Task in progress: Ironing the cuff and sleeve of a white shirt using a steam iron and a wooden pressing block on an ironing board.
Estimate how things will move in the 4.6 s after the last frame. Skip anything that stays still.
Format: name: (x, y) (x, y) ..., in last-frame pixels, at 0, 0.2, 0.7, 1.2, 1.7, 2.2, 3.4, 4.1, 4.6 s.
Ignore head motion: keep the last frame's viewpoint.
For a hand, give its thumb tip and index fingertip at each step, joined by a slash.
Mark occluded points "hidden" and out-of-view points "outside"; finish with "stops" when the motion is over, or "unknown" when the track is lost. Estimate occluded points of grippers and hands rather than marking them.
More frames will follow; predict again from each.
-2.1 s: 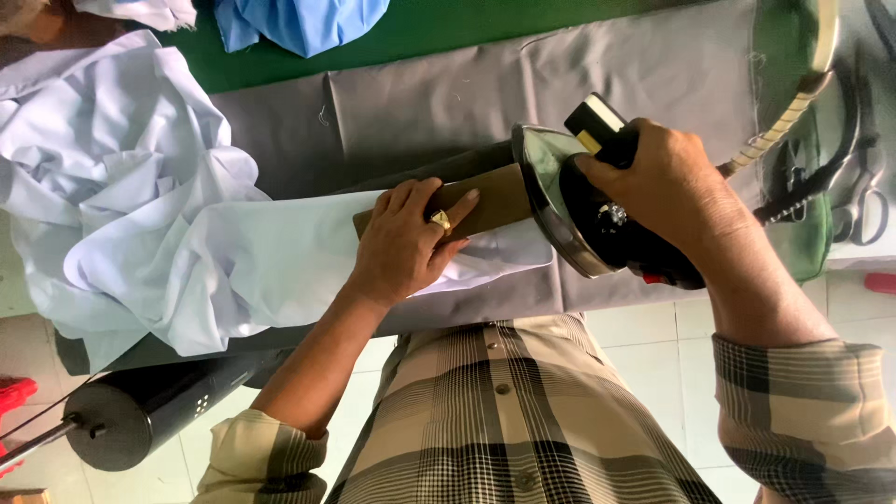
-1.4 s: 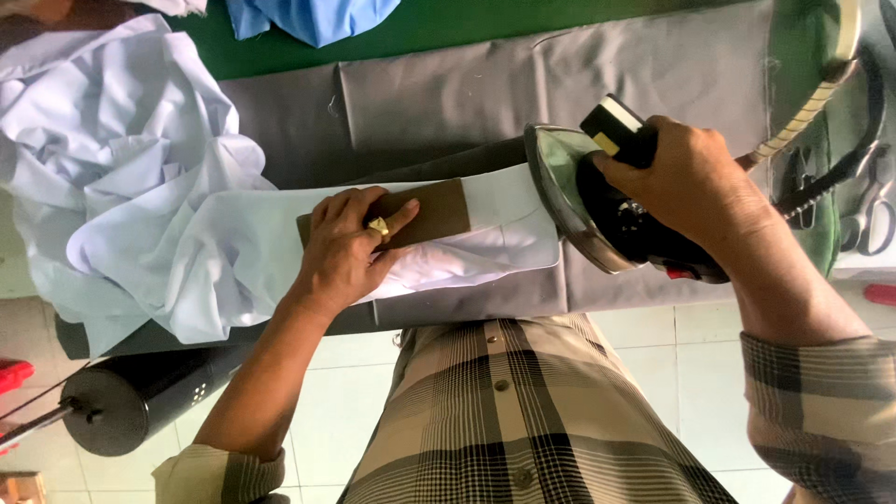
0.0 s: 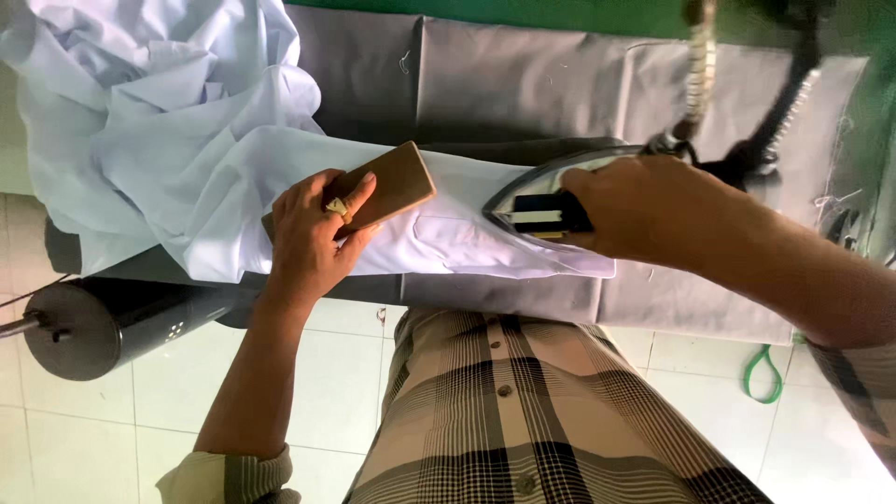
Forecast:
black and silver steam iron: (609, 199) (643, 211) (677, 241) (721, 266) (812, 119) stops
wooden pressing block: (356, 195) (355, 196) (488, 196) (503, 196) (614, 167) (574, 186) (486, 61) stops
white shirt: (231, 161) (231, 161) (231, 161) (231, 161) (231, 161) (231, 161) (244, 144) (254, 157) (257, 160)
left hand: (377, 225)/(375, 181) (376, 229)/(373, 182) (493, 231)/(525, 189) (511, 232)/(543, 191) (629, 204)/(656, 151) (575, 221)/(614, 177) (337, 160)/(325, 138) (365, 190)/(348, 159) (369, 211)/(336, 166)
right hand: (565, 244)/(590, 210) (612, 242)/(630, 219) (683, 235)/(699, 225) (709, 243)/(736, 250) (809, 146)/(841, 163) (812, 142)/(839, 156) (640, 188)/(649, 177) (628, 287)/(635, 210) (598, 201)/(606, 204)

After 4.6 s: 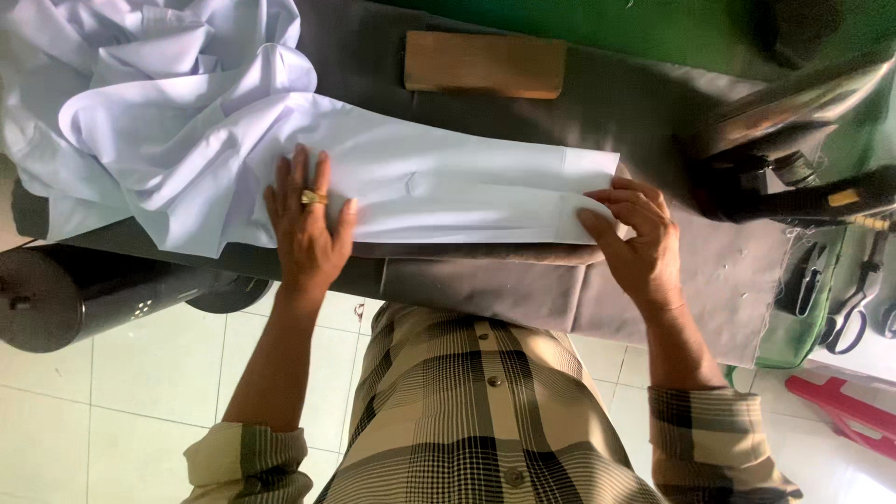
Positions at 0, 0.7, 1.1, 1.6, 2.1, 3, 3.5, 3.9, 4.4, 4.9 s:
white shirt: (245, 140) (233, 144) (243, 158) (273, 145) (246, 140) (282, 137) (282, 142) (309, 141) (290, 142) (276, 150)
left hand: (356, 202)/(326, 154) (266, 215)/(298, 245) (286, 213)/(247, 216) (404, 212)/(420, 206) (299, 94)/(303, 83) (377, 187)/(377, 166) (523, 263)/(539, 212) (442, 281)/(439, 208) (292, 201)/(302, 225) (378, 178)/(372, 173)
right hand: (582, 213)/(591, 217) (572, 209)/(618, 186) (629, 205)/(659, 233) (667, 232)/(682, 218) (593, 202)/(609, 182) (630, 225)/(647, 220) (665, 230)/(674, 237) (667, 246)/(655, 245) (605, 217)/(620, 220) (622, 239)/(627, 232)

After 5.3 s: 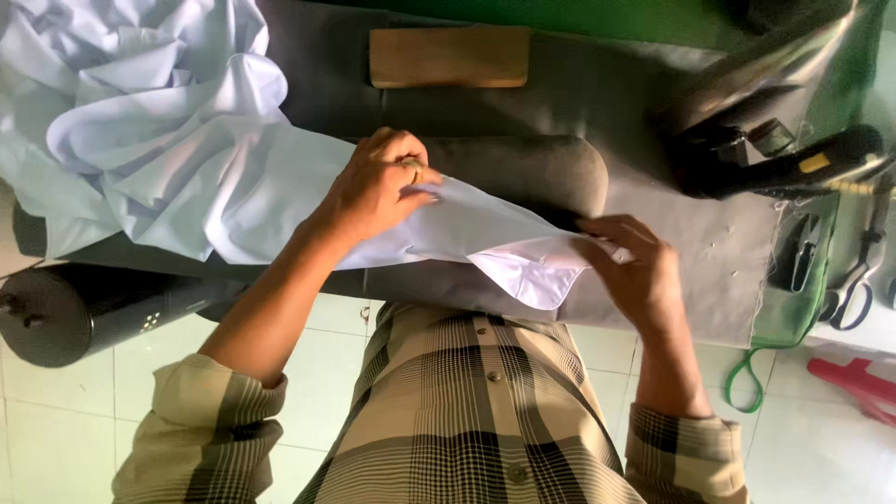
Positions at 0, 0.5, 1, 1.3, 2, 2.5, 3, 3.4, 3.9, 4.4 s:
white shirt: (231, 151) (185, 170) (191, 178) (198, 171) (201, 185) (220, 177) (196, 161) (229, 166) (236, 158) (211, 162)
left hand: (429, 199)/(430, 184) (392, 203)/(387, 204) (376, 196)/(352, 210) (384, 182)/(381, 183) (334, 208)/(329, 214) (381, 180)/(362, 174) (247, 193)/(236, 193) (235, 157)/(215, 122) (450, 262)/(460, 207) (350, 193)/(357, 181)
right hand: (573, 241)/(580, 226) (595, 230)/(603, 228) (593, 240)/(600, 238) (605, 236)/(608, 235) (583, 226)/(593, 221) (558, 191)/(578, 182) (513, 228)/(479, 210) (515, 234)/(475, 198) (582, 197)/(597, 179) (595, 222)/(600, 214)

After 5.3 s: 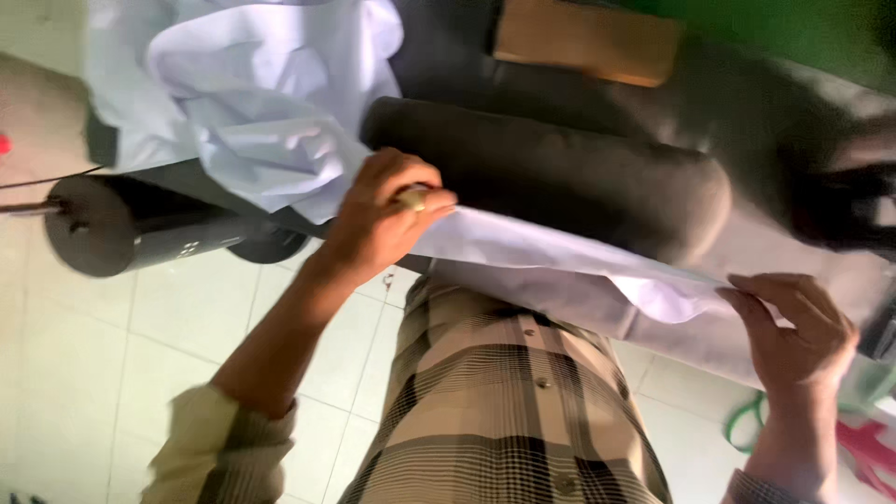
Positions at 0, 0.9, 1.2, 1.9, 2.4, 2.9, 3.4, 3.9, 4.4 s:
white shirt: (308, 133) (354, 123) (355, 132) (315, 106) (314, 109) (317, 92) (353, 107) (371, 123) (358, 109)
left hand: (453, 198)/(448, 201) (464, 147)/(480, 126) (670, 305)/(697, 237) (370, 140)/(362, 107) (436, 160)/(434, 140) (419, 132)/(381, 134) (490, 157)/(464, 155) (664, 281)/(686, 220) (467, 187)/(474, 129)
right hand: (722, 287)/(736, 281) (731, 217)/(745, 205) (726, 213)/(743, 207) (637, 246)/(700, 205) (637, 249)/(680, 209) (636, 247)/(677, 203) (635, 245)/(676, 204) (711, 220)/(780, 188) (709, 215)/(746, 197)

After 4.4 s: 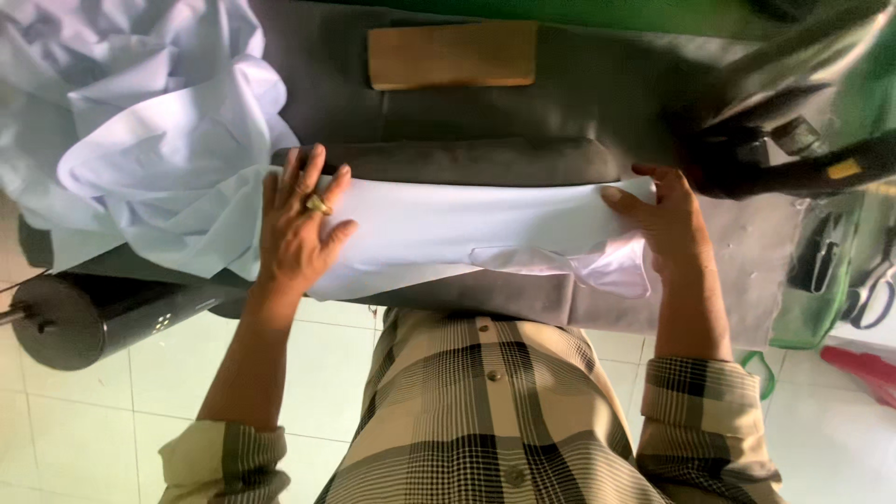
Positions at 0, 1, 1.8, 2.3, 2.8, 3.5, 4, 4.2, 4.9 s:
black and silver steam iron: (787, 123) (787, 123) (770, 120) (756, 98) (765, 100) stops
white shirt: (231, 175) (255, 177) (286, 203) (275, 195) (207, 169) (223, 82) (221, 147) (221, 149) (209, 161)
left hand: (357, 223)/(348, 169) (570, 289)/(595, 217) (570, 296)/(598, 214) (551, 257)/(581, 194) (317, 191)/(317, 170) unknown
right hand: (604, 195)/(637, 169) (773, 211)/(811, 231) (807, 124)/(829, 145) (777, 125)/(772, 138) (628, 202)/(631, 175) (759, 98)/(746, 85) (616, 209)/(598, 197) (608, 221)/(585, 207) (530, 204)/(526, 150)

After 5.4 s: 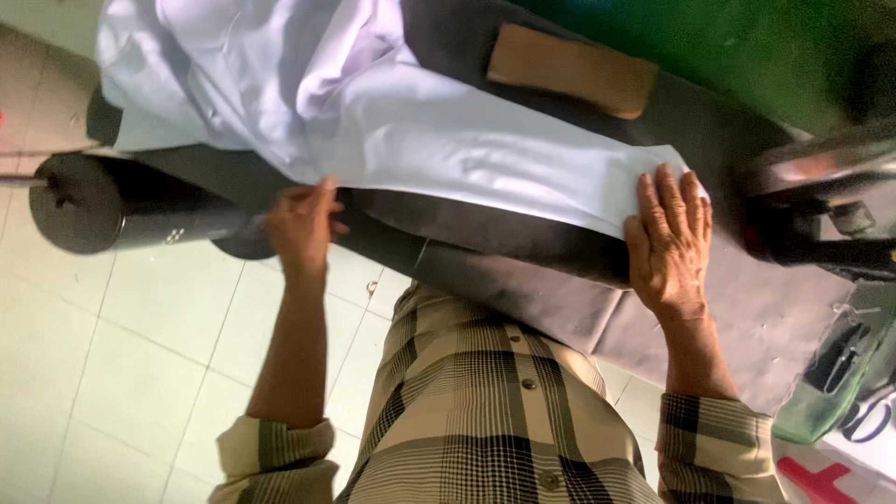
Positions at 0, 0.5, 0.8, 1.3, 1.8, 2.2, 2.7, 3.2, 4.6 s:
white shirt: (336, 98) (352, 113) (348, 122) (356, 115) (347, 123) (345, 115) (335, 99) (337, 86) (354, 98)
left hand: (326, 179)/(323, 195) (365, 185)/(347, 195) (468, 202)/(458, 190) (476, 180)/(461, 186) (467, 180)/(454, 189) (402, 174)/(398, 174) (322, 163)/(311, 158) (540, 165)/(560, 140) (547, 195)/(537, 200)
right hand: (628, 223)/(641, 180) (528, 226)/(535, 209) (533, 202)/(541, 199) (533, 211)/(545, 198) (537, 207)/(542, 198) (528, 246)/(532, 226) (569, 243)/(624, 181) (567, 244)/(619, 180) (581, 254)/(657, 200)

